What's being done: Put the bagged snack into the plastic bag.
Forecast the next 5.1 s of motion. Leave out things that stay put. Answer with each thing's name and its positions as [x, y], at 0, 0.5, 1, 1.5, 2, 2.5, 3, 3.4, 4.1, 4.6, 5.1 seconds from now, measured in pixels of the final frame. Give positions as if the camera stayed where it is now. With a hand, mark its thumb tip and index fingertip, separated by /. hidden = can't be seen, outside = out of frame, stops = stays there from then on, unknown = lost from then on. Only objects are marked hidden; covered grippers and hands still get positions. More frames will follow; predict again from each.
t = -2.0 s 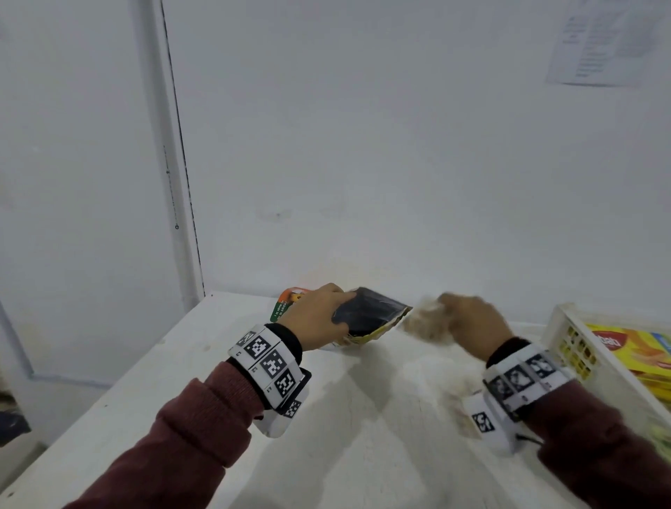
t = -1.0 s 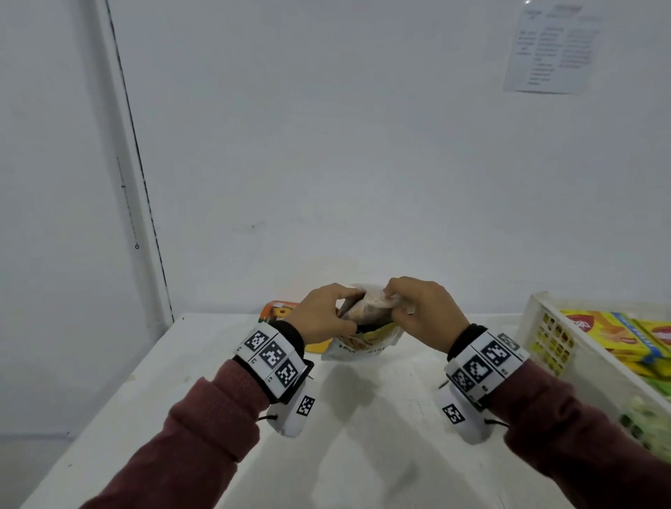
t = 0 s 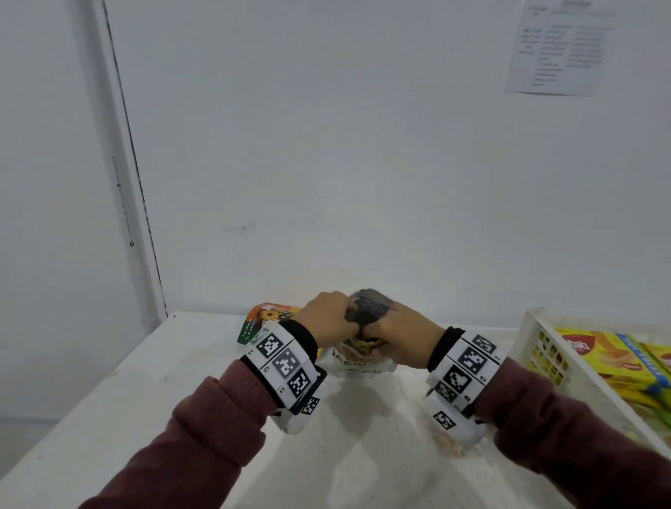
jackfruit chips pouch: [360, 346] [374, 335] [374, 333] [365, 335] [362, 334] [362, 334] [365, 334] [371, 333] [380, 352] [383, 359] [377, 343]
small clear bag of snacks: [453, 443] [453, 443] [446, 419] [434, 351] [420, 375] [418, 370] [420, 370] [453, 241] hidden hidden hidden
left hand: [353, 321]/[354, 323] [356, 314]/[359, 292] [354, 312]/[357, 289] [347, 316]/[350, 291] [345, 315]/[348, 289] [346, 314]/[348, 289] [347, 311]/[351, 293] [358, 312]/[358, 290] [379, 321]/[378, 295] [367, 314]/[378, 296] [359, 310]/[364, 286]
right hand: [371, 344]/[364, 346] [428, 322]/[417, 320] [416, 374]/[409, 376] [417, 319]/[414, 328] [397, 381]/[405, 358] [413, 361]/[402, 346] [430, 364]/[415, 348] [459, 250]/[456, 233] [384, 317]/[377, 320] [393, 351]/[388, 336] [406, 327]/[393, 294]

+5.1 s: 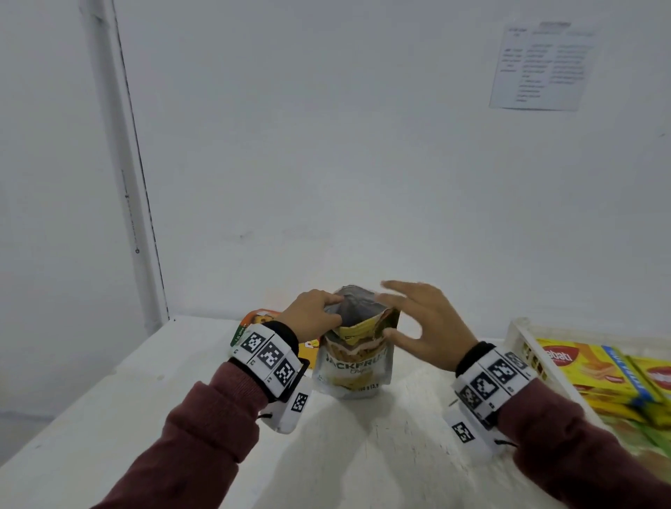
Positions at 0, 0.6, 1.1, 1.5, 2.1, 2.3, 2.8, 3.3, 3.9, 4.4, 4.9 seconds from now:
jackfruit chips pouch: [355, 348] [365, 349] [366, 349] [367, 350] [367, 351] [369, 351] [369, 350] [367, 352] [362, 357] stops
small clear bag of snacks: [462, 426] [462, 426] [453, 440] [451, 390] [446, 403] [437, 398] [434, 395] [434, 391] [367, 296] [367, 308] hidden
left hand: [337, 316]/[346, 293] [348, 313]/[356, 294] [347, 315]/[356, 295] [348, 317]/[359, 296] [349, 318]/[360, 296] [349, 317]/[360, 297] [349, 312]/[359, 298] [351, 301]/[358, 292] [346, 314]/[352, 312] [349, 313]/[356, 293] [353, 296]/[360, 290]
right hand: [379, 333]/[369, 300] [442, 407]/[430, 384] [442, 389]/[442, 385] [429, 336]/[430, 345] [426, 358]/[425, 361] [417, 397]/[421, 366] [436, 372]/[428, 364] [439, 377]/[427, 365] [367, 291]/[364, 258] [374, 311]/[350, 303] [351, 348]/[344, 324]

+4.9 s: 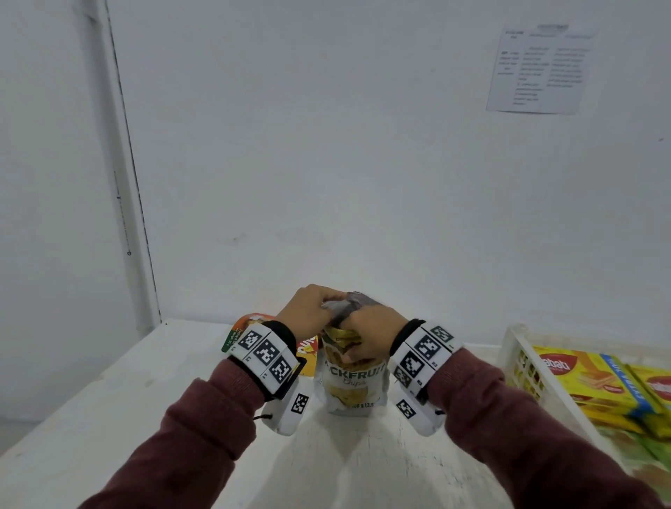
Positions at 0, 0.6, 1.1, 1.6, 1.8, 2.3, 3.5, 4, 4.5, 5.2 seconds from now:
jackfruit chips pouch: [353, 365] [349, 364] [349, 364] [347, 368] [348, 365] [350, 362] [348, 359] [354, 381] [349, 394] [339, 394]
left hand: [346, 302]/[353, 295] [332, 303]/[348, 294] [343, 336]/[336, 330] [339, 327]/[325, 328] [342, 326]/[327, 290] [353, 346]/[350, 328] [347, 367]/[347, 349] [345, 346]/[346, 338] [342, 333]/[343, 331] [317, 313]/[326, 317]
right hand: [343, 355]/[336, 329] [345, 360]/[349, 329] [349, 355]/[345, 331] [325, 361]/[345, 348] [342, 335]/[346, 325] [356, 337]/[394, 274] [348, 387]/[345, 350] [368, 313]/[403, 274] [329, 316]/[332, 306] [319, 311]/[322, 306]

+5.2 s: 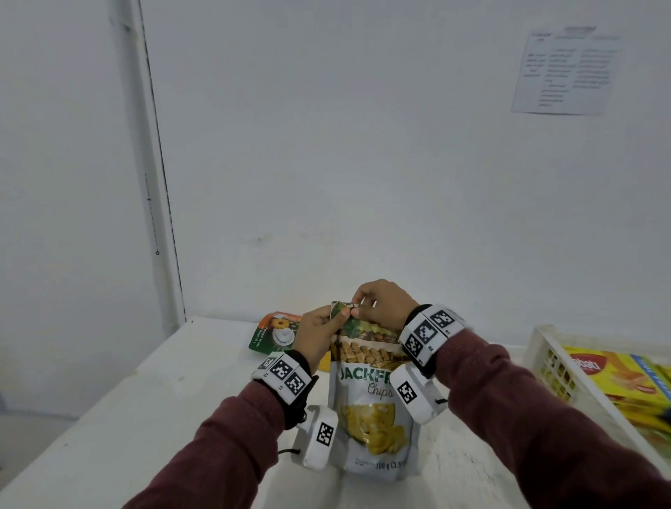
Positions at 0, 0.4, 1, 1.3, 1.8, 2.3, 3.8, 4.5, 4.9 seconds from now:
jackfruit chips pouch: [372, 390] [365, 388] [356, 385] [362, 381] [363, 384] [364, 382] [370, 355] [387, 349] [382, 339]
orange Pina biscuit pouch: [285, 335] [285, 335] [285, 335] [285, 335] [285, 335] [285, 335] [285, 335] [285, 335] [320, 323]
left hand: [348, 311]/[358, 316] [343, 306]/[342, 322] [323, 306]/[330, 312] [325, 305]/[333, 310] [331, 309]/[333, 309] [344, 335]/[348, 340] [376, 380]/[366, 352] [322, 358]/[309, 340] [293, 360]/[306, 333]
right hand: [350, 309]/[352, 305] [343, 305]/[347, 306] [351, 304]/[357, 309] [367, 303]/[375, 313] [375, 307]/[382, 315] [379, 312]/[387, 321] [366, 367]/[372, 340] [386, 372]/[387, 342] [381, 359]/[381, 333]

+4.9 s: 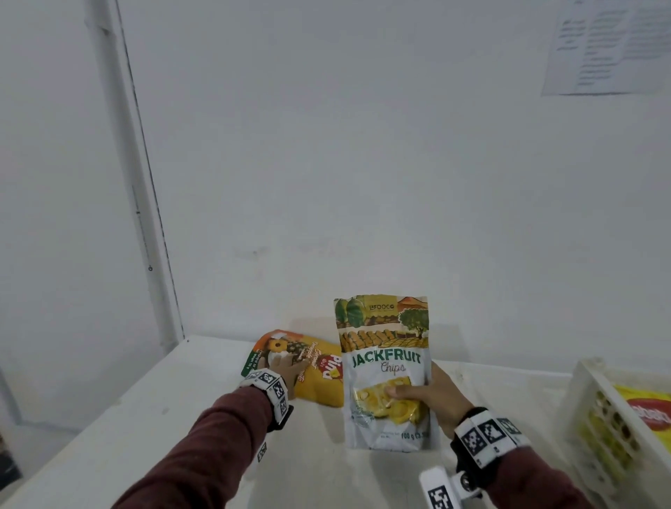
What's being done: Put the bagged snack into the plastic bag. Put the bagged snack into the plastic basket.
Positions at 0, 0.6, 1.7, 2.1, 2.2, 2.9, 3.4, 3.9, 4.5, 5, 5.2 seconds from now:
jackfruit chips pouch: [386, 373] [362, 410] [285, 472] outside hidden hidden hidden hidden hidden hidden hidden
orange Pina biscuit pouch: [302, 365] [291, 464] [220, 404] [292, 387] [347, 404] outside outside outside outside outside outside
left hand: [289, 389]/[305, 356] [313, 415]/[294, 408] [272, 371]/[266, 362] [324, 342]/[318, 331] [354, 344]/[344, 331] outside/[592, 335] outside outside outside outside outside
right hand: [383, 401]/[386, 363] [372, 410]/[376, 372] [365, 396]/[369, 375] [431, 375]/[447, 353] [474, 383]/[483, 359] outside outside outside outside outside outside

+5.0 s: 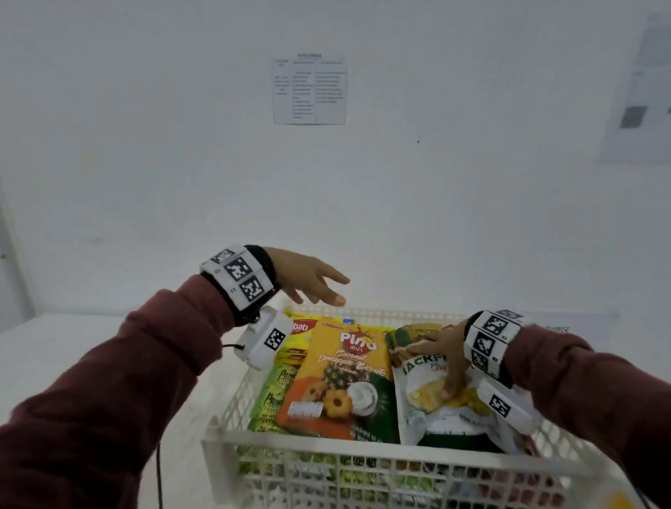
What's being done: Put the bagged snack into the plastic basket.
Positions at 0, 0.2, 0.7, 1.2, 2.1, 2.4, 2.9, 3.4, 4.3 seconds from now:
jackfruit chips pouch: [440, 383] [437, 382] [441, 382] [443, 380] [460, 425] stops
orange Pina biscuit pouch: [342, 382] [342, 382] [338, 389] [326, 376] [314, 375] stops
white plastic basket of snacks: [404, 425] [404, 425] [404, 425] [404, 425] [404, 425] [404, 425] [404, 425] [356, 411] [57, 425]
left hand: [344, 306]/[349, 284] [365, 325]/[371, 297] [336, 384]/[352, 357] [323, 417]/[357, 348] [276, 324]/[257, 313] [253, 376]/[236, 379] [241, 392]/[235, 386] [185, 385]/[163, 387] outside
right hand: [442, 393]/[406, 342] [438, 395]/[404, 342] [429, 396]/[401, 339] [436, 399]/[403, 339] [491, 327]/[498, 298] [524, 378]/[561, 381] [531, 386]/[560, 400] [491, 362]/[527, 363] [208, 358]/[219, 358]

